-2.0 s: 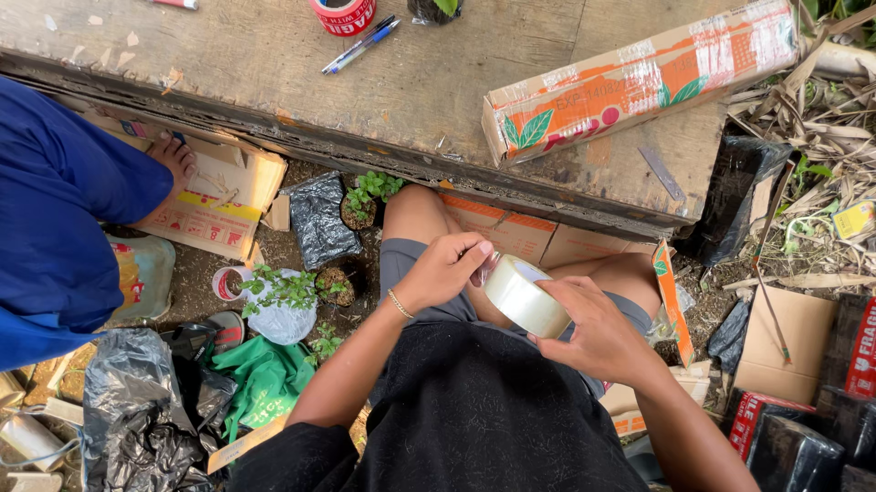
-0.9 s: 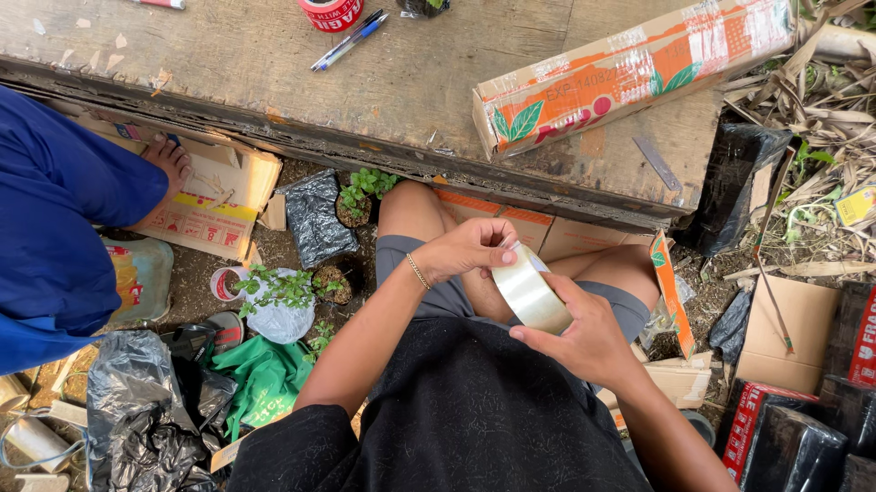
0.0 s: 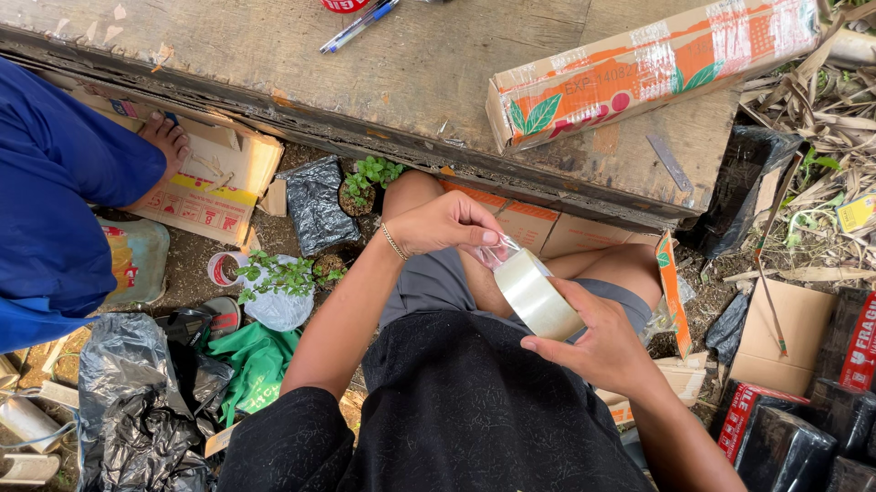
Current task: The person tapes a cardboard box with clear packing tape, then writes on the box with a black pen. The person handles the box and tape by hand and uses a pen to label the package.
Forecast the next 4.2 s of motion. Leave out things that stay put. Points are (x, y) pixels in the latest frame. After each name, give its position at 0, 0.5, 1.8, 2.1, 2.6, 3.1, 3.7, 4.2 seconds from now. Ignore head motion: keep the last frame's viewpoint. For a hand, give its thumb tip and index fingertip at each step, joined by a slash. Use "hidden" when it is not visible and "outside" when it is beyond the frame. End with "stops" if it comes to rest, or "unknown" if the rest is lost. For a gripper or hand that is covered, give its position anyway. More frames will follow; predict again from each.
clear packing tape roll: (538, 295) (534, 294) (550, 215) (543, 179) (544, 165) (542, 167) stops
long orange-printed cardboard box: (654, 70) (654, 70) (654, 70) (654, 70) (654, 58) (653, 60) (636, 64) (633, 64)
left hand: (490, 238)/(501, 244) (510, 230)/(505, 247) (563, 62)/(513, 94) outside/(516, 49) outside/(506, 48) (557, 12)/(500, 55) (525, 61)/(494, 72) (531, 48)/(515, 61)
right hand: (526, 344)/(541, 281) (519, 340)/(542, 277) (533, 241)/(575, 206) (523, 197)/(557, 161) (523, 182)/(552, 143) (525, 182)/(548, 145) stops

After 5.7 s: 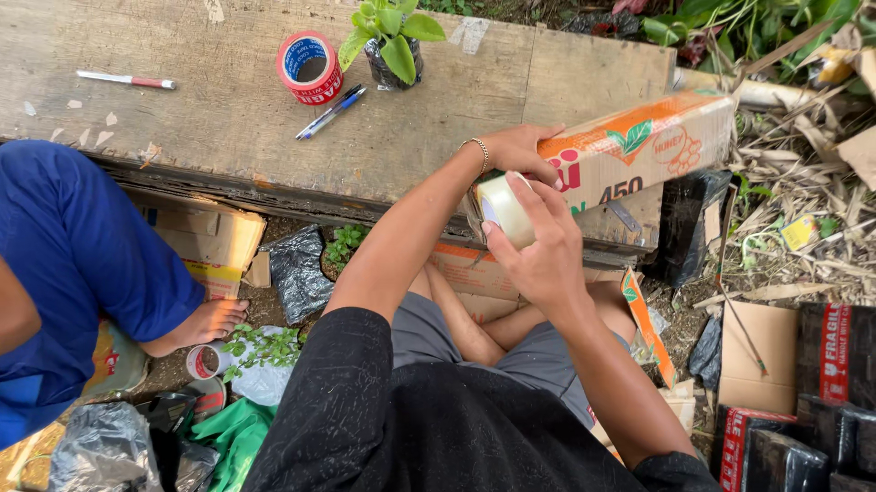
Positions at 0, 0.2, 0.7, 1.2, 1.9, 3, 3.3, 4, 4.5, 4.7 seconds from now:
clear packing tape roll: (505, 212) (505, 187) (496, 160) (497, 140) (508, 204) (498, 262) stops
long orange-printed cardboard box: (609, 157) (607, 154) (591, 141) (600, 152) (595, 150) (592, 149) (597, 148) (605, 163) (621, 154) (625, 153)
left hand: (549, 183)/(557, 127) (550, 119)/(560, 87) (511, 230)/(451, 144) (510, 213)/(462, 128) (507, 196)/(472, 129) (504, 206)/(467, 134) (506, 206)/(468, 135) (468, 220)/(451, 132) (567, 162)/(530, 102) (572, 173)/(536, 104)
right hand: (491, 228)/(514, 178) (485, 198)/(505, 149) (516, 136)/(523, 122) (514, 117)/(493, 130) (523, 167)/(505, 189) (513, 240)/(496, 248) stops

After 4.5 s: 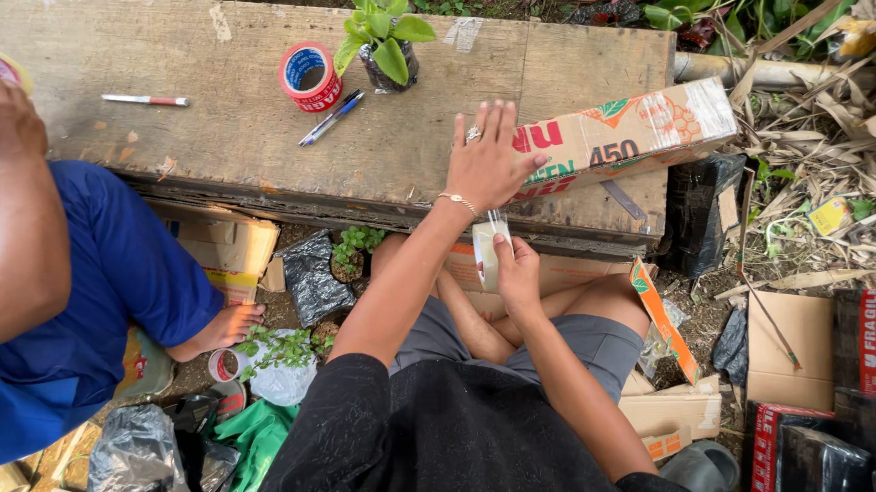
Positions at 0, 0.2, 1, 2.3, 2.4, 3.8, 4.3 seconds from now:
clear packing tape roll: (491, 254) (490, 251) (490, 231) (471, 193) (472, 196) (479, 247) (476, 247)
long orange-printed cardboard box: (600, 142) (602, 141) (587, 144) (576, 147) (579, 145) (580, 140) (581, 132)
left hand: (548, 154)/(508, 98) (553, 164)/(513, 100) (522, 156)/(518, 157) (485, 201)/(441, 119) (487, 200)/(449, 122) (495, 197)/(455, 130) (494, 194)/(453, 128)
right hand: (500, 234)/(489, 245) (500, 235)/(487, 243) (494, 216)/(488, 217) (473, 156)/(462, 171) (475, 165)/(461, 182) (487, 221)/(472, 231) (483, 222)/(471, 235)

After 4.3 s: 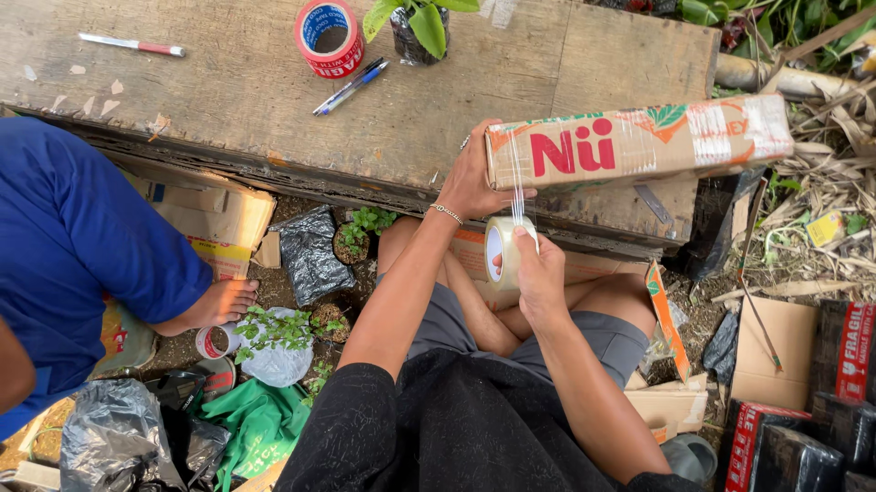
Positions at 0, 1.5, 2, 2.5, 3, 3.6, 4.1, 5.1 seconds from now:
clear packing tape roll: (509, 253) (540, 215) (530, 193) (531, 203) (526, 250) (518, 252) (513, 256) (532, 201)
left hand: (531, 197)/(495, 121) (516, 175)/(546, 128) (529, 212)/(475, 120) (525, 196)/(490, 117) (528, 205)/(489, 116) (529, 205)/(490, 117) (527, 207)/(540, 142) (528, 153)/(546, 129)
right hand: (520, 227)/(503, 239) (560, 175)/(530, 190) (540, 148)/(524, 167) (546, 175)/(521, 189) (531, 223)/(513, 230) (524, 231)/(507, 241) (523, 230)/(506, 241) (554, 164)/(527, 177)

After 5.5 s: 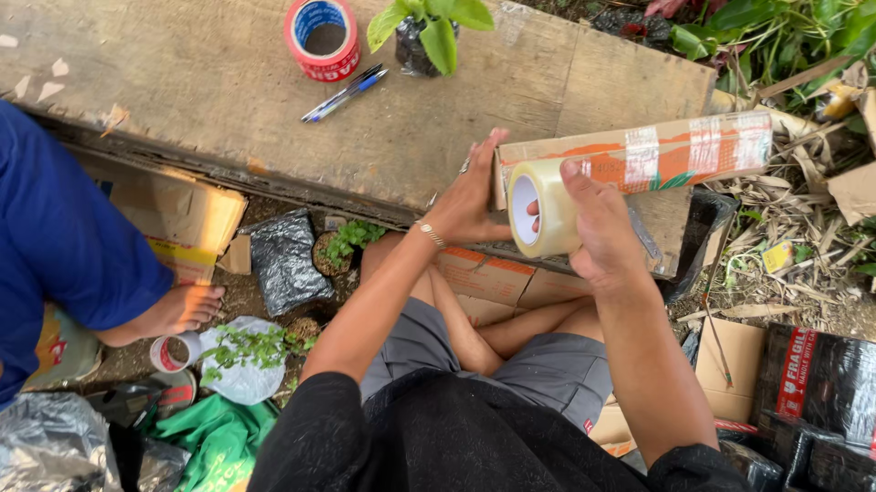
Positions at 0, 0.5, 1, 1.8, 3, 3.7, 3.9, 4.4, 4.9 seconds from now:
clear packing tape roll: (545, 208) (543, 243) (529, 263) (510, 269) stops
long orange-printed cardboard box: (634, 159) (631, 158) (628, 158) (636, 187) (642, 191) (637, 176) (643, 174) (641, 173) (643, 183)
thin metal cutter blade: (643, 235) (643, 235) (643, 235) (643, 235) (643, 235) (643, 235) (647, 231) (637, 220) (681, 274)
left hand: (519, 234)/(494, 136) (526, 207)/(497, 128) (529, 207)/(493, 118) (527, 219)/(509, 125) (589, 207)/(576, 125) (572, 218)/(579, 144) (572, 218)/(576, 143) (600, 161)/(561, 113) (587, 179)/(572, 131)
right hand: (574, 163)/(542, 181) (556, 204)/(534, 208) (531, 232)/(516, 236) (509, 234)/(494, 243) (523, 246)/(511, 248) (634, 267)/(653, 249) (658, 248)/(666, 240) (643, 237)/(651, 234) (685, 292)/(688, 288)

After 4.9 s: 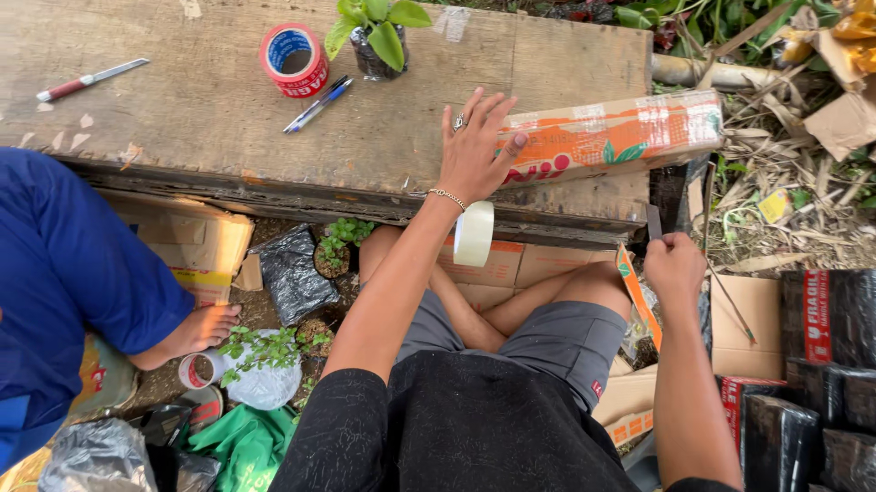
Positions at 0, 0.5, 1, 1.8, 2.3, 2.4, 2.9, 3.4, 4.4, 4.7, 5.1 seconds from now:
clear packing tape roll: (474, 234) (479, 226) (488, 244) (484, 248) (482, 242) (479, 241) (471, 245) (460, 294) (434, 298) (373, 188) (365, 151)
long orange-printed cardboard box: (591, 139) (592, 134) (592, 134) (592, 134) (592, 134) (592, 134) (581, 137) (583, 136) (499, 82) (499, 92) (504, 84)
thin metal cutter blade: (654, 225) (560, 203) (520, 187) (519, 184) (597, 186) (586, 185) (593, 188) (604, 193) stops
left hand: (525, 135)/(511, 100) (479, 214)/(453, 189) (487, 214)/(490, 203) (486, 212)/(495, 206) (485, 211)/(494, 203) (486, 210)/(494, 202) (484, 217)/(492, 208) (473, 276)/(486, 267) (429, 273)/(443, 261) (403, 197)/(396, 169) (396, 161)/(401, 132)
right hand: (660, 241)/(664, 239) (561, 225)/(565, 209) (546, 194)/(531, 184) (545, 194)/(535, 187) (613, 192)/(622, 176) (604, 181)/(617, 172) (465, 185)/(481, 105) (466, 192)/(483, 107) (497, 173)/(442, 173) (502, 191)/(443, 160) (508, 185)/(447, 160)

